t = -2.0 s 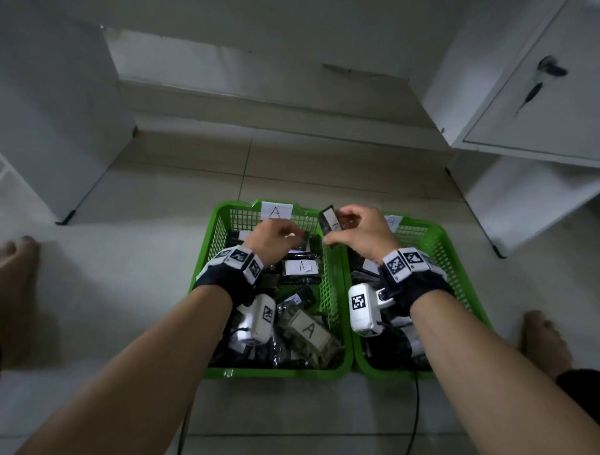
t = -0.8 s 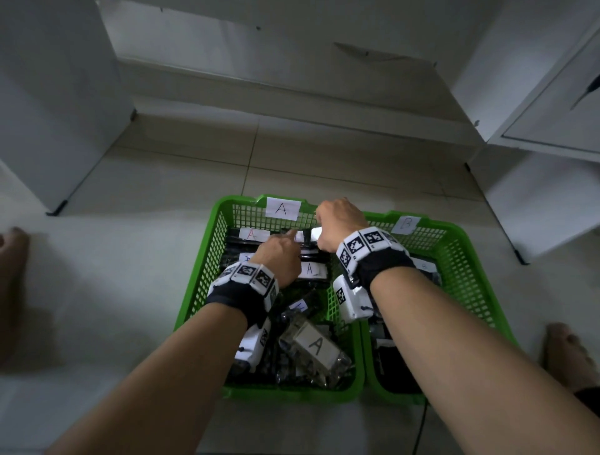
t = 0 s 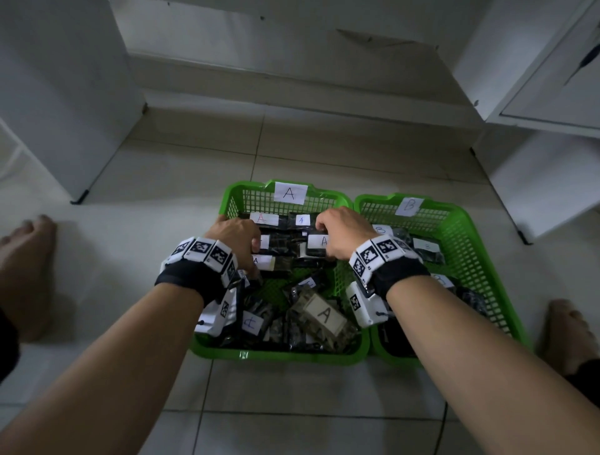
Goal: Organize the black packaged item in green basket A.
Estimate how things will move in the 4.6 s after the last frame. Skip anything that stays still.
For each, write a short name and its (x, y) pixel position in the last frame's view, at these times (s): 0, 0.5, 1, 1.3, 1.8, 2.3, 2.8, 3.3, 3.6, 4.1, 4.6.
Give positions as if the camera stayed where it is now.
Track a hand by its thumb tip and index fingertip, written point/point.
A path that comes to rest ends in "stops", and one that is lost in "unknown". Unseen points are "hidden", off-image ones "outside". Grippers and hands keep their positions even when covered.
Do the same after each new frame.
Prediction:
small black packet labelled A: (302, 220) (302, 220) (302, 220) (302, 220) (303, 219) (293, 222) (259, 210) (285, 216) (302, 220) stops
small shiny black packet labelled A: hidden (253, 263) (264, 250) (253, 227) (251, 215) (224, 197) (228, 215) (265, 199) (340, 196) (320, 212) (295, 230)
left hand: (260, 275)/(257, 250) (256, 262)/(258, 251) (256, 238)/(253, 236) (253, 237)/(253, 224) (257, 243)/(251, 201) (242, 216)/(216, 182) (239, 240)/(220, 190) (284, 223)/(262, 185) (290, 219)/(290, 208) (258, 265)/(264, 254) (293, 253)/(298, 217)
right hand: (334, 249)/(322, 234) (330, 243)/(319, 240) (327, 291)/(320, 279) (322, 269)/(315, 262) (318, 221)/(325, 227) (292, 237)/(296, 215) (267, 214)/(269, 204) (277, 202)/(279, 195) (353, 192)/(344, 180) (335, 205)/(327, 197) (313, 226)/(304, 217)

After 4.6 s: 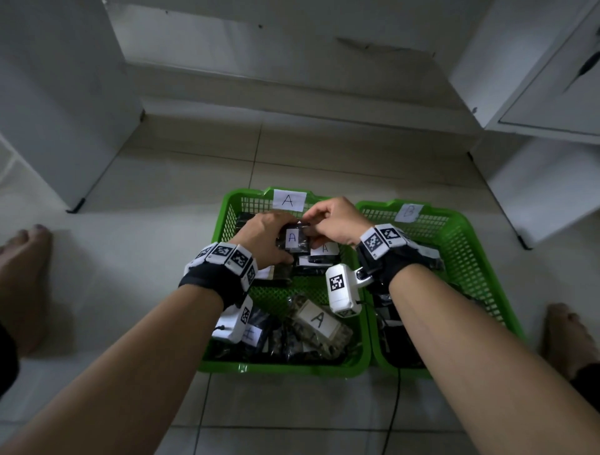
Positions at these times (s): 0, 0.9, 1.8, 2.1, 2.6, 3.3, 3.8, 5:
olive-brown packet with large A label: (319, 325) (319, 325) (319, 325) (319, 325) (315, 293) (279, 193) (290, 212) (313, 245)
small shiny black packet labelled A: (294, 238) (251, 242) (247, 242) stops
black packet labelled A: (324, 250) (317, 241) (272, 244) stops
left hand: (292, 262)/(297, 225) (252, 264)/(256, 228) (241, 252)/(250, 233) (268, 271)/(275, 259) (304, 292)/(299, 293) (269, 214)/(272, 181) (279, 231)/(278, 197) (262, 279)/(269, 277)
right hand: (312, 234)/(304, 225) (323, 258)/(323, 236) (283, 251)/(281, 230) (295, 275)/(307, 264) (323, 320)/(321, 286) (328, 226)/(324, 207) (322, 237)/(314, 205) (309, 301)/(290, 287)

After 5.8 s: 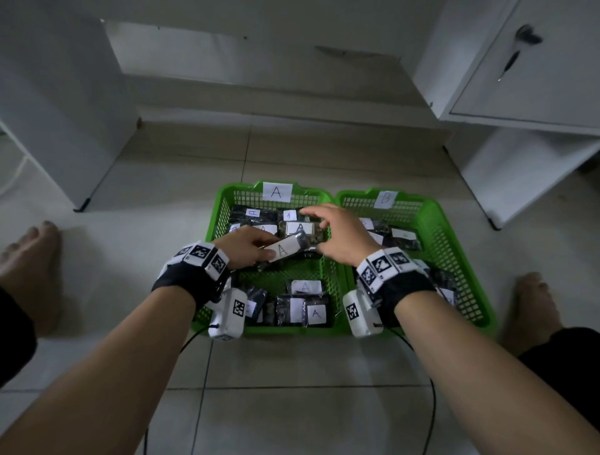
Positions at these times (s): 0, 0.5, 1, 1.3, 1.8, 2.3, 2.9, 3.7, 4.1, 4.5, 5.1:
long black packet labelled A: (285, 248) (290, 244) (249, 253) (249, 253) hidden hidden hidden hidden hidden (251, 253) (251, 253)
black packet with blue A label: (252, 306) (252, 306) (252, 306) (252, 306) (243, 308) (235, 257) (256, 246) (261, 228) (251, 226) (217, 220) (220, 229)
wide black packet with large A label: (292, 311) (292, 311) (292, 311) (292, 311) (292, 310) (305, 272) (313, 249) (295, 214) (264, 198) (230, 201) (248, 212)
left hand: (275, 255)/(283, 246) (226, 234)/(243, 221) (228, 251)/(248, 235) (236, 243)/(250, 237) (253, 311)/(257, 294) (238, 244)/(237, 246) (252, 241)/(264, 235) (269, 209)/(271, 222) (250, 210)/(258, 215) (213, 201)/(222, 208) (232, 215)/(232, 219)
right hand: (320, 251)/(300, 216) (300, 258)/(300, 238) (268, 250)/(267, 246) (269, 263)/(272, 250) (307, 314)/(303, 298) (303, 272)/(304, 271) (307, 253)/(309, 248) (305, 226)/(305, 200) (310, 232)/(303, 214) (305, 306)/(300, 293) (253, 239)/(265, 194)

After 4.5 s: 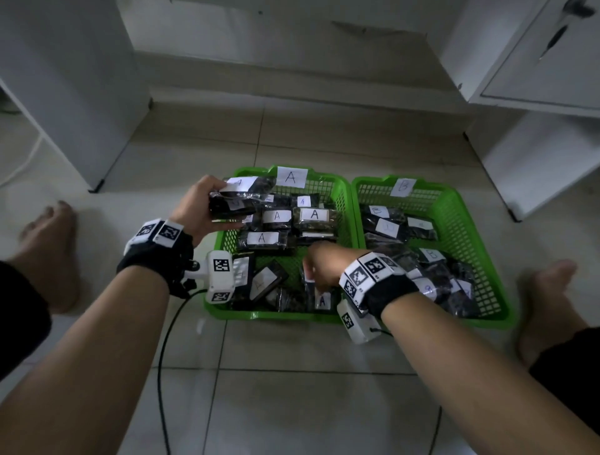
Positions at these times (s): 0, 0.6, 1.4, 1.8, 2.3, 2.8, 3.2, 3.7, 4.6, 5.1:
black packet with blue A label: (232, 205) (236, 214) (228, 195) (248, 194) (306, 191) (324, 179) (280, 209) (278, 216) stops
wide black packet with large A label: (246, 186) (265, 198) stops
long black packet with red A label: (240, 277) (240, 277) (240, 277) (240, 277) (240, 277) (240, 277) (240, 277) (240, 277) (255, 248) (258, 237)
long black packet with red A label: (265, 281) (265, 281) (265, 281) (265, 281) (265, 281) (265, 281) (265, 281) (265, 281) (324, 224) (319, 209)
left hand: (229, 185)/(237, 192) (247, 199)/(247, 204) (224, 197)/(219, 185) (232, 192)/(233, 182) (254, 234)/(257, 234) (259, 233)/(263, 226) (258, 237)/(262, 232) (244, 250)/(259, 241) (242, 245)/(247, 236) (247, 224)/(254, 220)
right hand: (318, 293)/(314, 281) (268, 225)/(282, 179) (270, 205)/(267, 191) (255, 205)/(249, 172) (297, 205)/(312, 189) (325, 185)/(333, 162) (291, 209)/(297, 198) (282, 248)/(283, 243) (335, 225)/(333, 234) (308, 219)/(326, 220)

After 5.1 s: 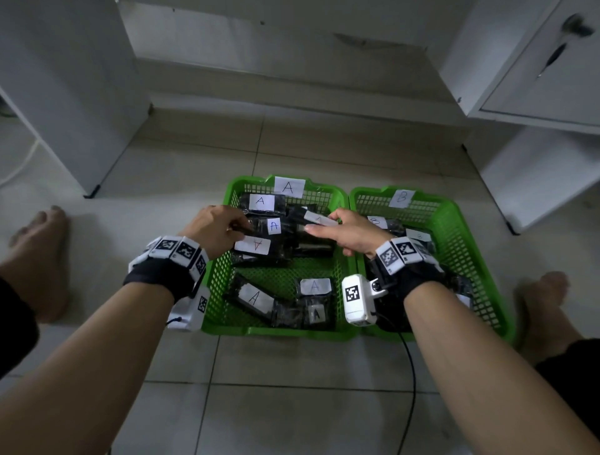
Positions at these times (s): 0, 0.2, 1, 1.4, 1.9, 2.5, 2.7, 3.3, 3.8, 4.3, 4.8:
long black packet with red A label: (255, 246) (264, 197) (254, 249) (263, 246) stops
long black packet with red A label: (317, 220) (326, 190) (281, 217) (261, 229) (320, 211) (328, 211) (323, 206) (307, 207) stops
small black packet with faint A label: (315, 287) (315, 287) (315, 287) (315, 287) (315, 287) (315, 287) (315, 287) (315, 287) (315, 287) (316, 261) (326, 226)
small square black packet labelled A: (288, 314) (288, 314) (288, 314) (288, 314) (288, 314) (288, 314) (288, 314) (288, 314) (288, 314) (295, 296) (294, 247)
left hand: (243, 234)/(251, 229) (249, 215)/(247, 208) (195, 218)/(215, 209) (225, 229)/(235, 210) (256, 268)/(276, 211) (262, 270)/(271, 206) (259, 241)/(264, 194) (267, 230)/(276, 215) (287, 298)/(296, 291) (290, 308)/(282, 298) (283, 259)/(284, 257)
right hand: (305, 230)/(324, 230) (303, 216)/(311, 221) (275, 248)/(268, 245) (285, 241)/(276, 233) (329, 229)/(334, 198) (335, 227)/(339, 204) (335, 222)/(339, 208) (320, 217)/(320, 208) (320, 277)/(309, 268) (316, 267)/(319, 264) (326, 235)/(330, 234)

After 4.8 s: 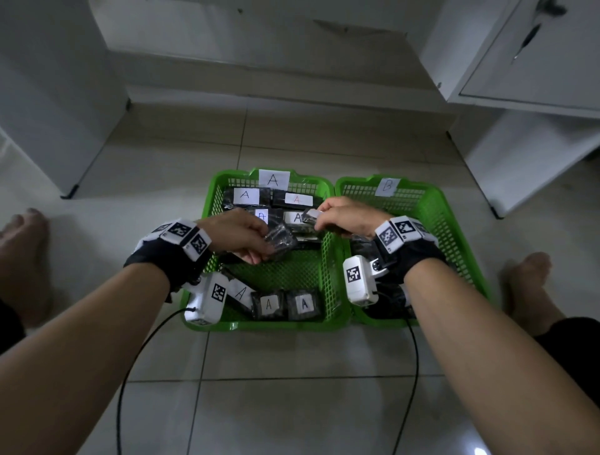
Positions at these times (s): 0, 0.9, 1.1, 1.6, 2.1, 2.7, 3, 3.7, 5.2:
small black packet with faint A label: (312, 218) (306, 209) (314, 193) (303, 174) (302, 175) (283, 193) (284, 194) (291, 192) (287, 196)
small square black packet labelled A: (279, 240) (280, 200) (285, 190) (282, 184) (268, 183) (255, 188) (256, 191) (324, 174) (314, 201)
left hand: (268, 252)/(270, 250) (285, 241)/(263, 213) (294, 211)/(280, 184) (280, 175)/(271, 161) (265, 174)/(264, 167) (245, 184)/(249, 174) (247, 189)/(247, 175) (292, 185)/(297, 179) (269, 306)/(272, 293)
right hand: (311, 227)/(316, 225) (283, 203)/(292, 211) (293, 194)/(298, 202) (287, 201)/(281, 164) (293, 191)/(304, 186) (301, 195)/(291, 198) (295, 196)/(284, 176) (316, 190)/(317, 173) (303, 305)/(308, 293)

